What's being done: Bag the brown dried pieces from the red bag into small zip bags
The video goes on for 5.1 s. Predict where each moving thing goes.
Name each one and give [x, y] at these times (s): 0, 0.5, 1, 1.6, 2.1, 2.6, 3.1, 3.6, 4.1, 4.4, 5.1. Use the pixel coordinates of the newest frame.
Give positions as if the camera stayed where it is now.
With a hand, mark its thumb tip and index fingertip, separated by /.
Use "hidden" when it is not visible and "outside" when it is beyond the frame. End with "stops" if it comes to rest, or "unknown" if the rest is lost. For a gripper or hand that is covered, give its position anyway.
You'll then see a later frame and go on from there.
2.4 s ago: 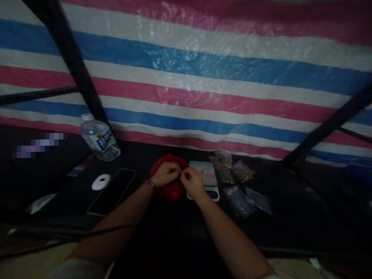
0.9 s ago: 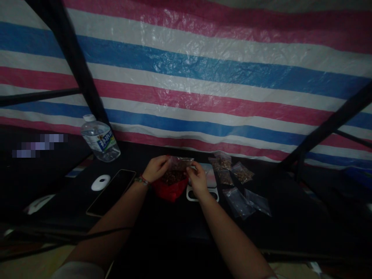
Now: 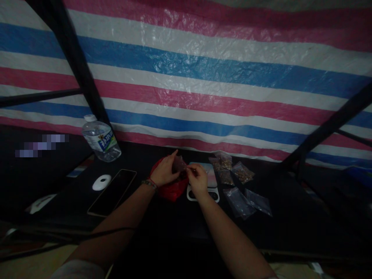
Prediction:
small clear zip bag: [180, 164] [180, 164] [181, 165] [232, 175] [244, 204] stops
small clear zip bag: [224, 160] [224, 160] [224, 160] [224, 160] [224, 160] [224, 160] [224, 160] [226, 156] [179, 167] [173, 170] [177, 168]
left hand: [179, 172]/[178, 151] [179, 172]/[181, 158] [181, 174]/[183, 159] [177, 167]/[178, 166] stops
right hand: [188, 169]/[186, 168] [188, 168]/[188, 164] [187, 168]/[186, 167] [236, 181]/[234, 180] [253, 208]/[242, 200] [254, 209]/[243, 194] [234, 172]/[233, 165] [229, 158]/[225, 153] [187, 168]/[184, 160] [177, 169]/[180, 162] [178, 177]/[175, 170]

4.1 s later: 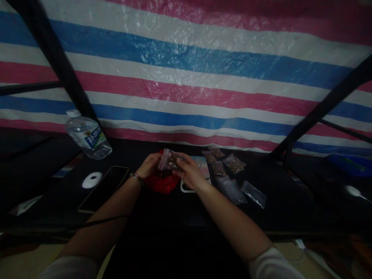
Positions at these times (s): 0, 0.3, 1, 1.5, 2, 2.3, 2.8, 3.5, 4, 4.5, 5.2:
right hand: [178, 161]/[176, 154] [169, 163]/[172, 156] [170, 171]/[167, 164] [172, 168]/[171, 162] [173, 168]/[167, 167] [173, 168]/[168, 170] [170, 170]/[169, 169] [178, 167]/[177, 171] [179, 164]/[181, 152] [176, 163]/[175, 158] [177, 164]/[174, 162]

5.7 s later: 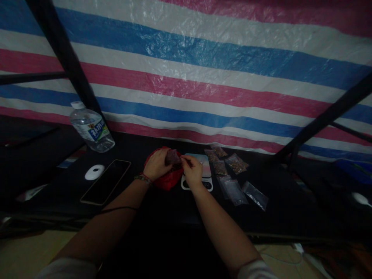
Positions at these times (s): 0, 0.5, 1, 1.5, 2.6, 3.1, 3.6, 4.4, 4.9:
small clear zip bag: [172, 158] [157, 149] [177, 159] [176, 157] [236, 190] stops
small clear zip bag: [210, 155] [210, 155] [210, 155] [210, 155] [210, 155] [210, 155] [211, 154] [187, 145] [171, 160]
left hand: [171, 163]/[172, 151] [167, 155]/[162, 148] [173, 164]/[175, 149] [169, 156]/[167, 145] [170, 160]/[174, 153] [170, 161]/[175, 157] [171, 167]/[175, 162] unknown
right hand: [183, 159]/[180, 157] [184, 159]/[181, 157] [175, 164]/[179, 153] [183, 157]/[184, 155] [244, 195]/[238, 189] [219, 167]/[218, 163] [212, 158]/[213, 154] [185, 150]/[187, 142] [179, 164]/[175, 157]

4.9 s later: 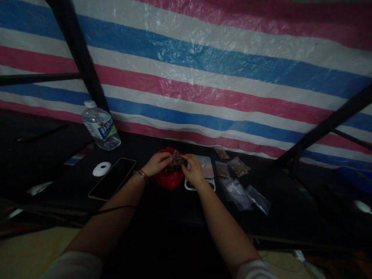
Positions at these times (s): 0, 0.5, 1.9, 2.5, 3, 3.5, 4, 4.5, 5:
left hand: [173, 159]/[172, 163] [171, 158]/[170, 163] [178, 164]/[175, 169] [176, 167]/[173, 171] [170, 160]/[172, 164] [166, 154]/[168, 155] [171, 157]/[172, 155] [172, 159]/[170, 155] [180, 167]/[177, 149]
right hand: [183, 165]/[179, 157] [184, 163]/[179, 157] [179, 165]/[173, 163] [186, 163]/[185, 167] [184, 161]/[186, 152] [180, 164]/[184, 151] [185, 160]/[188, 153] [187, 158]/[188, 155] [182, 161]/[182, 161]

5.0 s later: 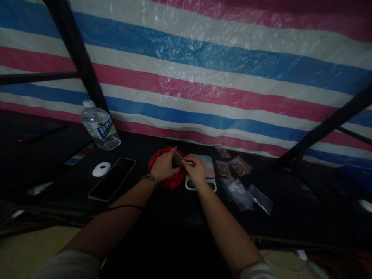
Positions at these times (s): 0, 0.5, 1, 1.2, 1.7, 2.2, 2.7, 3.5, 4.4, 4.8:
small clear zip bag: [177, 159] [178, 158] [176, 159] [177, 156] [179, 152] [181, 155] [181, 157] [231, 172] [264, 200] [264, 200]
small clear zip bag: [240, 167] [240, 167] [240, 167] [240, 167] [240, 167] [240, 167] [240, 167] hidden hidden [207, 152]
left hand: [181, 167]/[177, 148] [180, 164]/[173, 144] [181, 164]/[174, 144] [180, 162]/[172, 142] [173, 160]/[172, 144] [168, 159]/[173, 149] [173, 156]/[170, 144] [175, 159]/[177, 154] [174, 159]/[176, 159] [174, 159]/[176, 160]
right hand: [183, 161]/[183, 161] [184, 160]/[184, 160] [181, 162]/[181, 160] [182, 161]/[183, 159] [188, 157]/[188, 157] [188, 159]/[189, 149] [186, 159]/[188, 154] [237, 170]/[235, 161] unknown

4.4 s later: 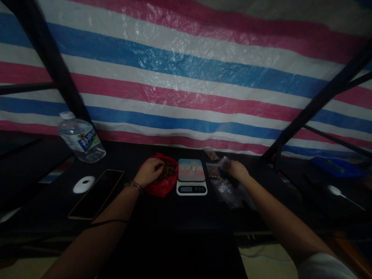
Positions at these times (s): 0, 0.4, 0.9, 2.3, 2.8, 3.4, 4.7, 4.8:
small clear zip bag: hidden [195, 157] [162, 169] [166, 168] [168, 171] [171, 169] [168, 164] [167, 163]
left hand: [164, 166]/[166, 166] [163, 166]/[165, 167] [157, 167]/[157, 167] [167, 167]/[168, 170] [168, 169]/[168, 173] [166, 174]/[164, 179] [172, 172]/[168, 151] [173, 170]/[166, 150]

